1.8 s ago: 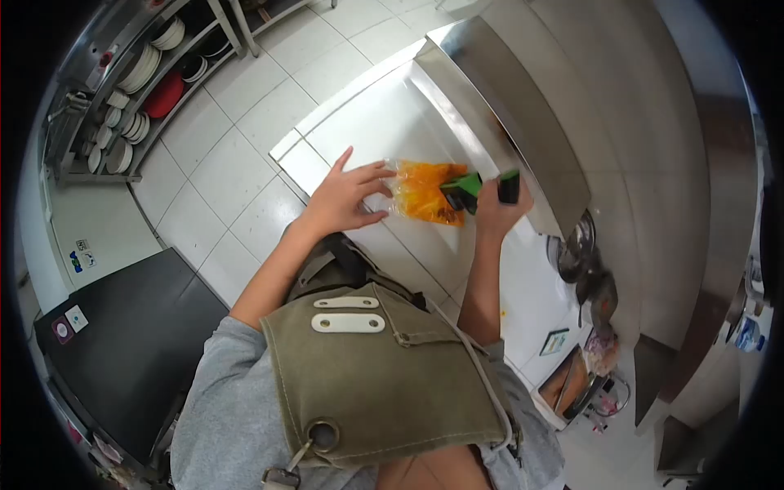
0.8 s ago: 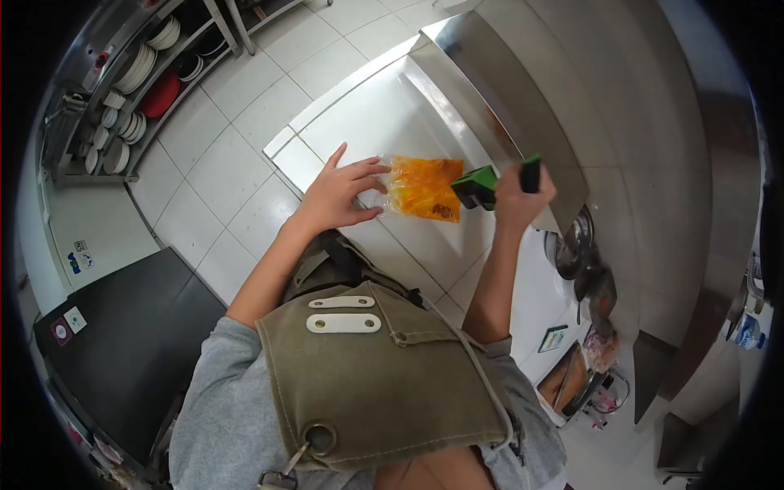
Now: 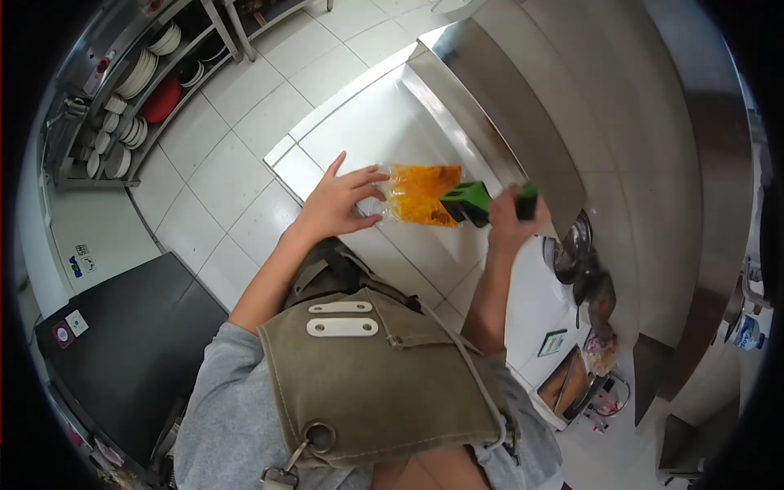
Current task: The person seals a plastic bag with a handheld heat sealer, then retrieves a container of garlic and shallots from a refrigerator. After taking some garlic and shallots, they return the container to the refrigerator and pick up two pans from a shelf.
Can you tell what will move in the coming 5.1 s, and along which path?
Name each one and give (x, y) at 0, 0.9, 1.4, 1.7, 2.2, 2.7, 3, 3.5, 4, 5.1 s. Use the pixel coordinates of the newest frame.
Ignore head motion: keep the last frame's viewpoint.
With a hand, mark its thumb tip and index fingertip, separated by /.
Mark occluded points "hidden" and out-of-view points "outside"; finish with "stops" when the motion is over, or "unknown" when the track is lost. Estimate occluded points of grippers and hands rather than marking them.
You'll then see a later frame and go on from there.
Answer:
green and black handheld tool: (486, 203) (472, 210) (482, 194) (486, 214) (476, 215) (475, 219) (484, 218) (476, 218) (474, 212) (467, 213)
right hand: (501, 192)/(505, 198) (491, 204)/(495, 201) (495, 181)/(499, 184) (490, 205)/(498, 204) (481, 203)/(493, 200) (489, 212)/(498, 205) (488, 208)/(498, 198) (488, 209)/(493, 204) (487, 205)/(496, 195) (477, 202)/(483, 200)

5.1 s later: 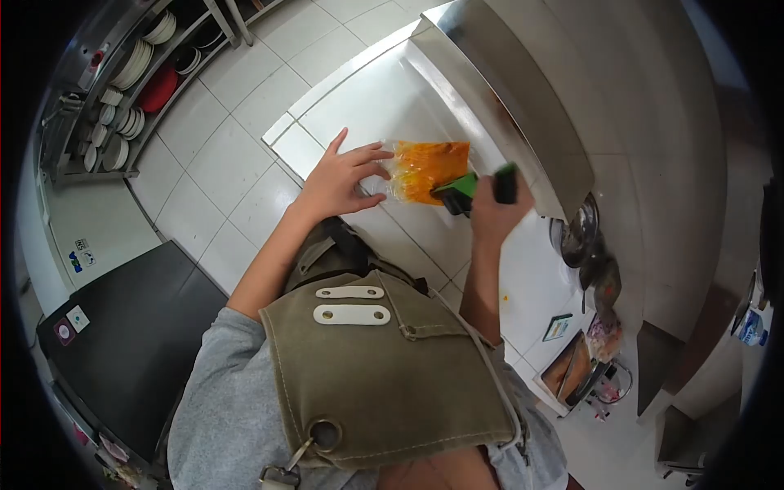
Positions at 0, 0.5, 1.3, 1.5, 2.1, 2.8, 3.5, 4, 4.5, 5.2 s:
green and black handheld tool: (475, 190) (477, 197) (460, 187) (515, 158) (480, 144) (489, 152) (486, 156) (469, 143) (466, 146) (490, 197)
right hand: (486, 179)/(491, 177) (495, 192)/(500, 203) (476, 169)/(485, 173) (522, 143)/(523, 151) (492, 128)/(499, 130) (488, 130)/(493, 131) (500, 138)/(504, 139) (480, 128)/(485, 130) (474, 129)/(482, 124) (508, 200)/(513, 207)

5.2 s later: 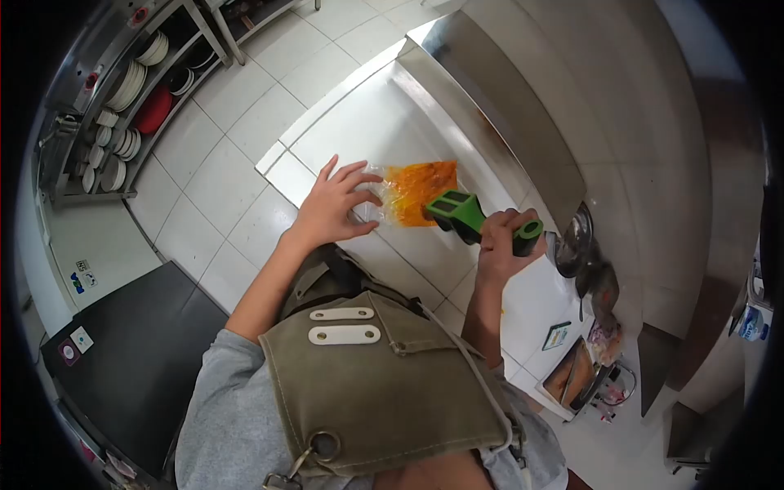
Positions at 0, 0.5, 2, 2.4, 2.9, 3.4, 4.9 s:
green and black handheld tool: (478, 222) (496, 210) (435, 206) (427, 174) (470, 173) (468, 163) (463, 228)
clear plastic bag of orange food: (413, 194) (415, 194) (408, 188) (400, 205) (413, 208) (411, 211) (409, 199)
left hand: (372, 223)/(374, 207) (372, 220)/(375, 202) (372, 223)/(373, 205) (373, 227)/(372, 206) (371, 237)/(374, 217) stops
right hand: (496, 224)/(500, 230) (512, 204)/(514, 214) (450, 189)/(452, 198) (435, 160)/(443, 160) (485, 158)/(491, 164) (488, 136)/(492, 142) (481, 228)/(480, 244)

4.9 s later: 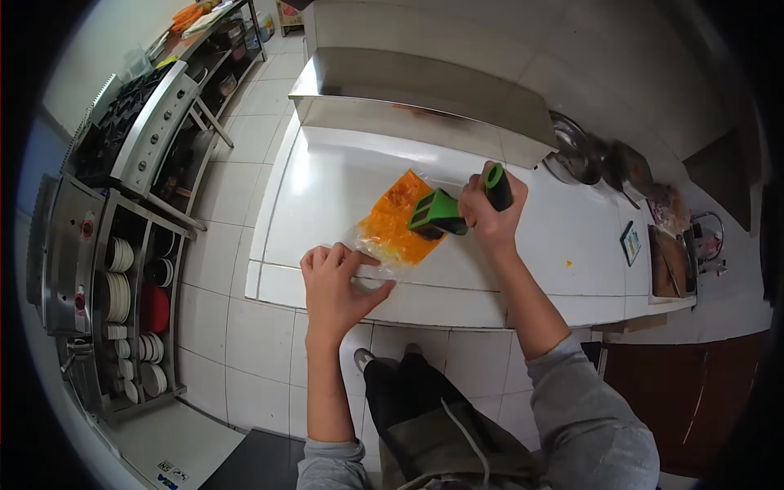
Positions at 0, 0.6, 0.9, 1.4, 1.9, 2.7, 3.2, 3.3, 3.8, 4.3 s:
green and black handheld tool: (458, 206) (445, 210) (442, 207) (443, 201) (442, 202) (439, 210) (469, 186) (474, 186) (459, 189) (439, 185)
right hand: (473, 192)/(485, 207) (464, 193)/(470, 190) (447, 194)/(451, 190) (449, 186)/(459, 191) (446, 195)/(452, 185) (450, 199)/(459, 199) (478, 167)/(484, 171) (481, 173)/(488, 181) (479, 173)/(487, 178) (448, 164)/(449, 157)

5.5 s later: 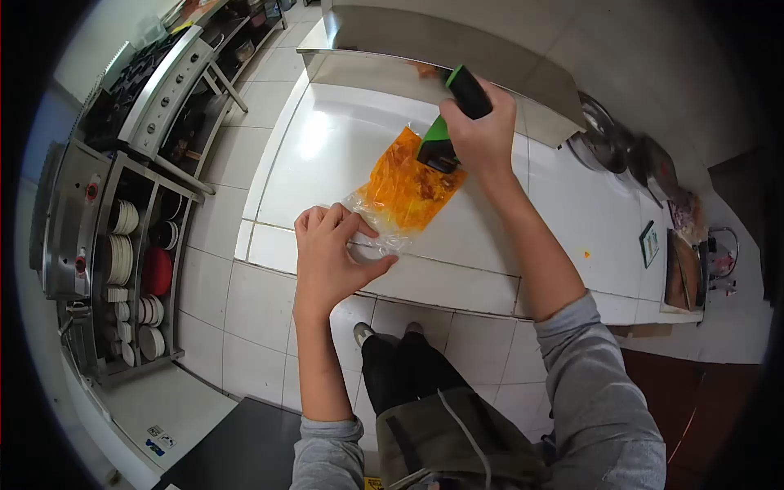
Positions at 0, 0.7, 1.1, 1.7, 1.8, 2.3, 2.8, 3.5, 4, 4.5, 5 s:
green and black handheld tool: (450, 127) (471, 122) (460, 138) (464, 141) (468, 141) (455, 142) (504, 113) (435, 106) (430, 115) (489, 154) (403, 178)
clear plastic bag of orange food: (405, 190) (404, 194) (405, 194) (399, 195) (398, 194) (401, 194) (404, 192) (400, 200) (402, 204) (400, 187) (382, 149)
left hand: (385, 262)/(366, 241) (383, 262)/(366, 241) (383, 261)/(366, 242) (382, 260)/(363, 241) (380, 258)/(362, 237) (383, 260)/(365, 240) (382, 263)/(364, 241) (379, 262)/(361, 241) (379, 265)/(363, 243) (377, 246)/(362, 224) (256, 347)/(244, 327)
right hand: (441, 100)/(445, 85) (468, 91)/(462, 82) (451, 113)/(446, 96) (456, 117)/(459, 108) (454, 118)/(461, 112) (443, 109)/(449, 106) (501, 75)/(504, 77) (440, 70)/(447, 81) (431, 80)/(437, 86) (499, 133)/(509, 143) (346, 203)/(353, 167)

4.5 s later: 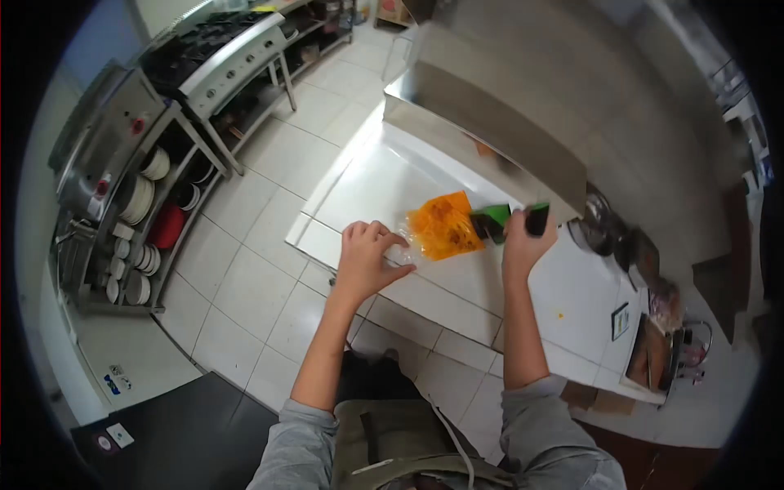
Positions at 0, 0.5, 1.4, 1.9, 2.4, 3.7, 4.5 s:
green and black handheld tool: (506, 222) (443, 222) hidden hidden hidden hidden hidden
clear plastic bag of orange food: (439, 228) (434, 197) hidden hidden hidden hidden hidden
left hand: (409, 265)/(403, 246) (270, 321)/(263, 301) (183, 253)/(188, 258) (187, 245)/(192, 254) (177, 188)/(182, 193) (233, 106)/(236, 111) (233, 110)/(234, 111)
right hand: (517, 209)/(522, 217) (394, 228)/(408, 203) (212, 95)/(207, 97) (213, 98)/(211, 97) (214, 98)/(216, 103) (264, 176)/(260, 177) (248, 97)/(251, 100)

